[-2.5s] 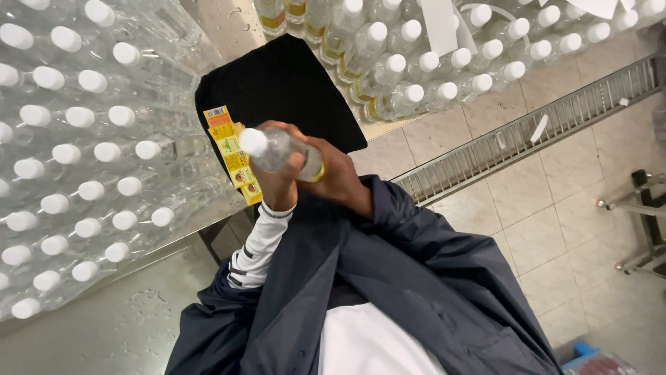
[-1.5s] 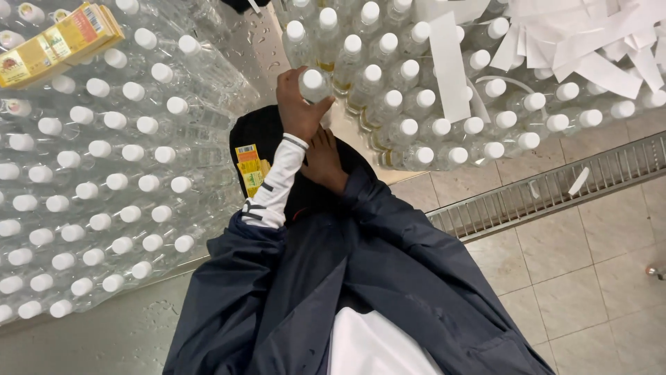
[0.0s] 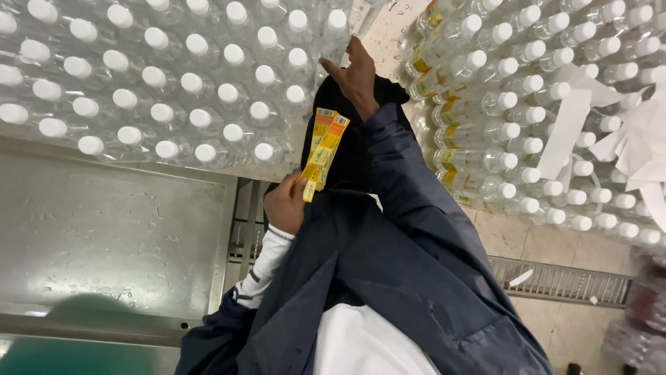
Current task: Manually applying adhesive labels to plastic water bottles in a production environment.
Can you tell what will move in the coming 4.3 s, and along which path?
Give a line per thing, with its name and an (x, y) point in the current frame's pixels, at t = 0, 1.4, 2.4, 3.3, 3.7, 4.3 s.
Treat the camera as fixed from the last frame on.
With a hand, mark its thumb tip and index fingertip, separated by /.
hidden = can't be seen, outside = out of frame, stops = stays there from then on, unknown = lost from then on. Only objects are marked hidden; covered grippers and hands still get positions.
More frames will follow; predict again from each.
clear water bottle with white cap: (335, 40) (417, 129) (409, 132) stops
stack of yellow labels: (317, 154) (328, 139) (339, 137) stops
yellow adhesive label: (328, 149) (349, 151) (395, 141) (340, 133) (342, 129) (376, 146)
white backing paper strip: hidden hidden hidden hidden (376, 173) (640, 162)
left hand: (304, 180)/(301, 174) (341, 174)/(341, 166) (348, 147)/(353, 136) (370, 179)/(367, 174) (370, 180)/(365, 177) (337, 160)/(333, 158)
right hand: (319, 58)/(337, 37) (387, 153)/(430, 137) (388, 163)/(385, 162) (370, 182)/(376, 166) (390, 171)/(386, 167) (664, 179)/(648, 175)

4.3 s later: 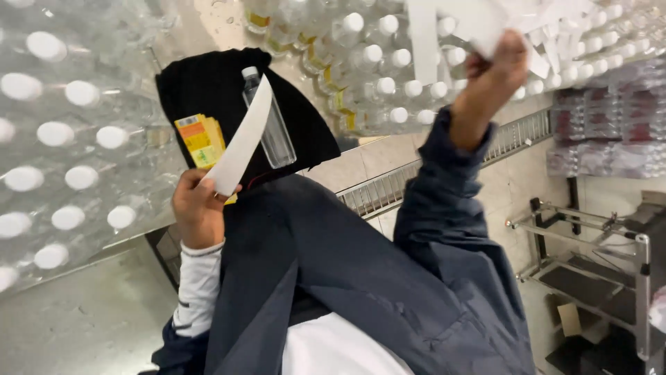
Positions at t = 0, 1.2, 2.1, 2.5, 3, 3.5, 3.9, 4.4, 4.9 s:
yellow adhesive label: (243, 141) (249, 164) (273, 171) (280, 126) (250, 115) (264, 139) (283, 155) (277, 148) (274, 142)
thin white backing paper strip: hidden hidden (320, 207) (350, 96) hidden hidden hidden hidden hidden
left hand: (211, 181)/(208, 179) (251, 175)/(252, 174) (281, 172)/(279, 171) (233, 171)/(233, 166) (227, 176)/(225, 166) (227, 191)/(218, 167) (283, 154)/(281, 152) (252, 161)/(246, 154) (253, 155)/(248, 153)
right hand: (511, 35)/(499, 34) (260, 176)/(248, 170) (276, 181)/(272, 164) (407, 58)/(402, 62) (436, 60)/(452, 36) (301, 128)/(302, 105) (293, 144)/(289, 109) (312, 146)/(316, 144) (302, 131)/(302, 133)

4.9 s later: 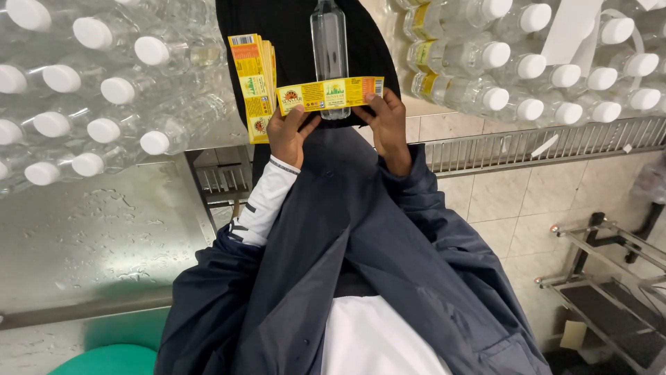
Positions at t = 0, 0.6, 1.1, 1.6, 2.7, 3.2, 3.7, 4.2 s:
clear water bottle with white cap: (329, 57) (329, 57) (329, 57) (329, 57) (329, 57) (333, 61) (349, 77) (368, 121)
yellow adhesive label: (331, 94) (331, 95) (331, 95) (329, 94) (325, 96) (315, 100) (295, 72) hidden
left hand: (303, 104)/(299, 97) (304, 106)/(298, 102) (304, 106)/(298, 102) (303, 106)/(298, 102) (304, 106)/(301, 100) (291, 108)/(293, 101) (351, 145)/(321, 108) (326, 142)/(331, 80)
right hand: (367, 91)/(366, 91) (367, 93)/(366, 93) (367, 93)/(367, 94) (365, 92)/(366, 93) (352, 103)/(342, 105) (318, 51)/(323, 44) (353, 72)/(366, 62) (322, 146)/(360, 94)

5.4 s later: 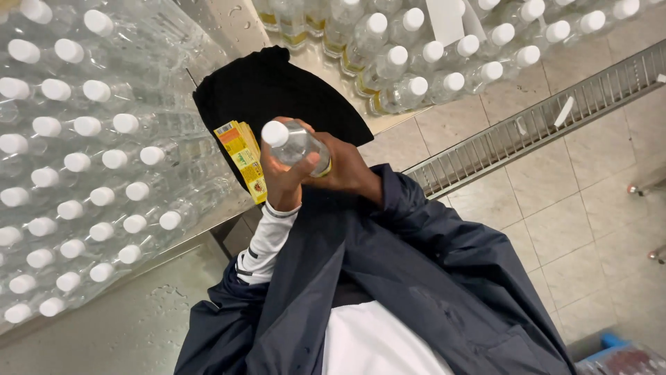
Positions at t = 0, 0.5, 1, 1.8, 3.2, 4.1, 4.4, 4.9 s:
clear water bottle with white cap: (297, 148) (330, 66) (317, 18) hidden hidden hidden hidden hidden
stack of yellow labels: (243, 159) (243, 159) (243, 159) (243, 160) (206, 183) stops
yellow adhesive label: hidden hidden hidden (230, 159) (255, 183) (232, 149) (234, 158) (298, 165)
left hand: (320, 153)/(288, 119) (347, 84)/(341, 47) (328, 33)/(304, 1) (265, 179)/(237, 180) (244, 164)/(252, 166) (278, 167)/(277, 167) (285, 173)/(283, 172) (280, 187)/(283, 187)
right hand: (300, 178)/(305, 138) (331, 113)/(335, 103) (326, 123)/(325, 114) (210, 143)/(199, 124) (275, 144)/(276, 142) (278, 175)/(275, 159) (280, 188)/(275, 169) (356, 110)/(352, 112)

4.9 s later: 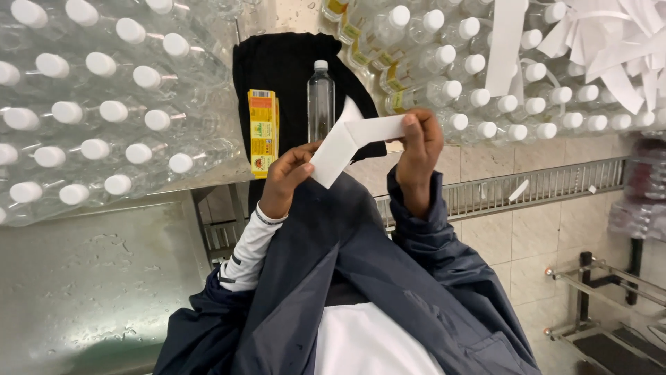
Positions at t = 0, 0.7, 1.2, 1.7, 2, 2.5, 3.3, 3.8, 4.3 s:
yellow adhesive label: (337, 148) (304, 121) (293, 125) (279, 125) (290, 125) (284, 119) (282, 118) (338, 148) (336, 158)
white backing paper strip: (377, 129) (339, 132) (321, 136) (319, 146) (323, 136) hidden hidden (380, 140) (371, 140)
left hand: (312, 163)/(312, 165) (329, 150)/(328, 142) (323, 152)/(319, 152) (319, 154)/(314, 159) (313, 163)/(309, 165) (317, 163)/(313, 164) (321, 167)/(318, 168) (317, 181)/(311, 182) (329, 181)/(321, 178)
right hand: (413, 116)/(404, 118) (341, 157)/(352, 129) (335, 157)/(336, 138) (335, 152)/(331, 148) (344, 141)/(339, 141) (343, 164)/(332, 151) (336, 161)/(334, 158) (410, 124)/(402, 127) (356, 142)/(349, 127)

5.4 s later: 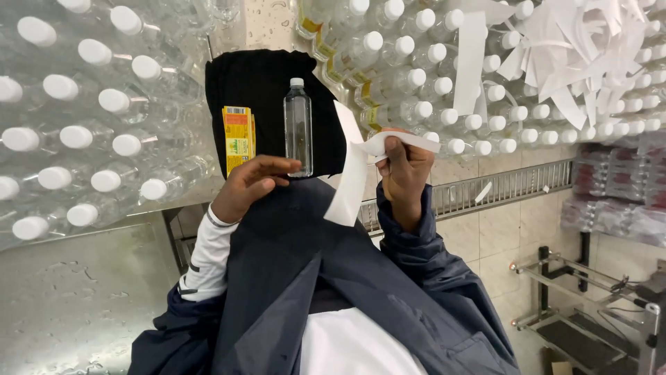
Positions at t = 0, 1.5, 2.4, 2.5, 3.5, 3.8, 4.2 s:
yellow adhesive label: (352, 167) (326, 171) (340, 140) (346, 136) (463, 194) (528, 230) (470, 154)
white backing paper strip: (401, 141) outside hidden hidden hidden hidden hidden
left hand: (276, 182)/(292, 166) (326, 187)/(320, 149) (319, 180)/(317, 167) (328, 169)/(330, 160) (425, 71)/(425, 72) (548, 20)/(540, 12) (454, 201)/(447, 137)
right hand: (392, 137)/(383, 131) (658, 28)/(643, 36) (382, 126)/(380, 126) (367, 137)/(368, 135) (506, 220)/(507, 214) (549, 263)/(550, 259) (443, 191)/(449, 184)

